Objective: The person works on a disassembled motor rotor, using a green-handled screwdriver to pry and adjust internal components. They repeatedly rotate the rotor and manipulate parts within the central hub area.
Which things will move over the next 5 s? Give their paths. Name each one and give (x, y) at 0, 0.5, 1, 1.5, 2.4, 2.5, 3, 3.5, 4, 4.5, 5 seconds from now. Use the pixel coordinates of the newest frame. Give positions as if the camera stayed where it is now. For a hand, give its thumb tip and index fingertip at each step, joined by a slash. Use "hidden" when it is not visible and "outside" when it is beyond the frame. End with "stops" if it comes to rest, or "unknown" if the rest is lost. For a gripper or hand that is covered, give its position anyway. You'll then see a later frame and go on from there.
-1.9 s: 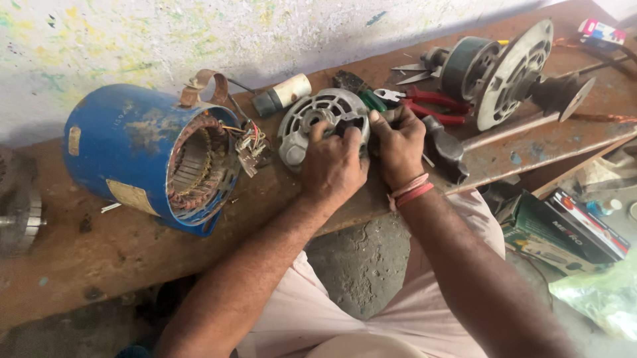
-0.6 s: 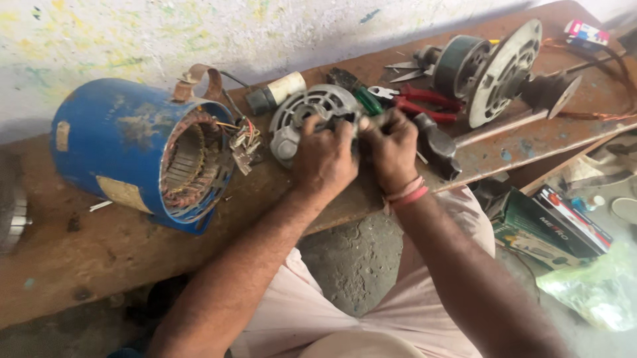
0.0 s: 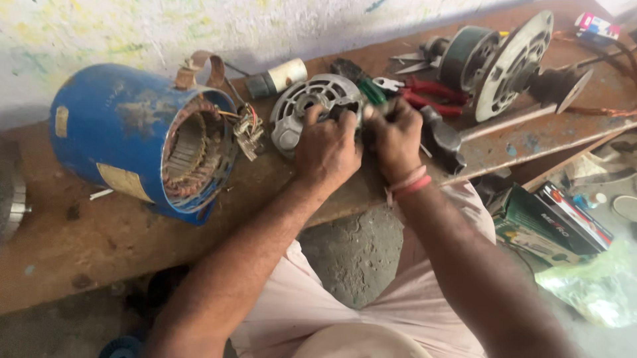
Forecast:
round slotted metal motor end cover: (317, 115) (315, 116) (317, 113) (329, 105) (320, 112) (322, 115) (319, 110) (317, 113) (318, 105) stops
small folded piece of sandpaper: (379, 111) (378, 112) (383, 104) (405, 106) (382, 113) (379, 122) (382, 116) (357, 129) (373, 121) (367, 125) (362, 129)
left hand: (356, 140)/(351, 129) (356, 138)/(349, 126) (358, 140)/(350, 121) (358, 131)/(343, 115) (361, 138)/(354, 124) (359, 138)/(354, 124) (358, 143)/(346, 115) (349, 141)/(346, 128) (359, 137)/(349, 115) (353, 141)/(352, 122) (350, 142)/(352, 126)
right hand: (368, 114)/(375, 123) (364, 112)/(373, 120) (366, 103)/(374, 113) (404, 103)/(404, 109) (370, 120)/(381, 127) (366, 121)/(378, 125) (374, 123)/(376, 106) (366, 127)/(360, 124) (378, 120)/(380, 120) (372, 125)/(368, 120) (369, 128)/(365, 125)

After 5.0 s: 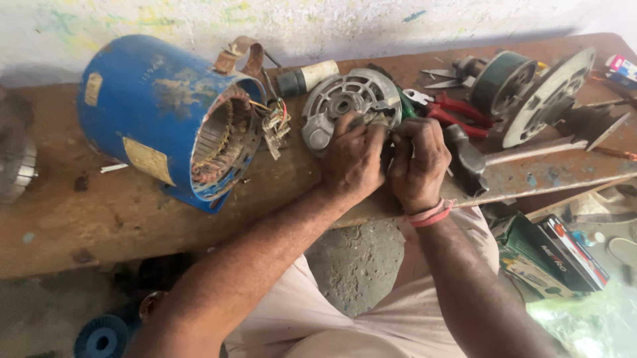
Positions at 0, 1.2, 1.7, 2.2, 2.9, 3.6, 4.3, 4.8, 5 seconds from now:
round slotted metal motor end cover: (351, 110) (350, 113) (347, 126) (355, 128) (355, 128) (368, 116) (368, 116) (362, 116) (359, 116)
small folded piece of sandpaper: (395, 138) (400, 140) (422, 147) (411, 136) (396, 145) (445, 133) (414, 133) (411, 131) (406, 130)
left hand: (377, 149)/(383, 133) (379, 152)/(381, 130) (383, 154)/(383, 152) (401, 130)/(401, 122) (396, 151)/(402, 136) (391, 163)/(378, 136) (392, 155)/(395, 127) (373, 152)/(394, 123) (381, 143)/(395, 122)
right hand: (402, 138)/(400, 135) (403, 142)/(401, 138) (437, 137)/(443, 121) (431, 139)/(434, 132) (397, 157)/(397, 153) (446, 141)/(454, 140) (408, 152)/(420, 124) (410, 144)/(413, 117) (403, 142)/(406, 122)

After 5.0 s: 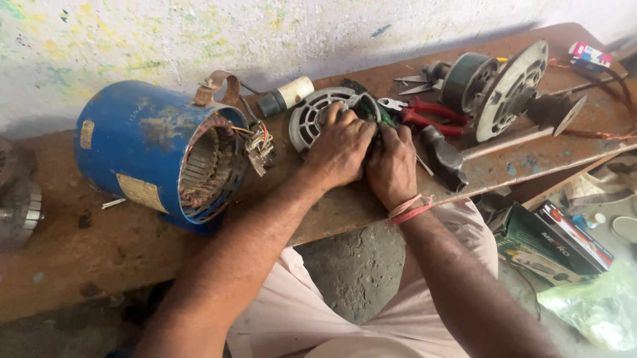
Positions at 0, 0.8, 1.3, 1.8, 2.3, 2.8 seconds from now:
round slotted metal motor end cover: (334, 123) (328, 119) (332, 121) (332, 124) (336, 113) (346, 110)
small folded piece of sandpaper: (381, 130) (374, 135) (375, 143) (375, 140) (396, 150) (410, 139)
right hand: (380, 142)/(380, 124) (378, 142)/(372, 133) (377, 148)/(371, 131) (377, 146)/(372, 129) (401, 161)/(396, 138) (401, 141)/(405, 138)

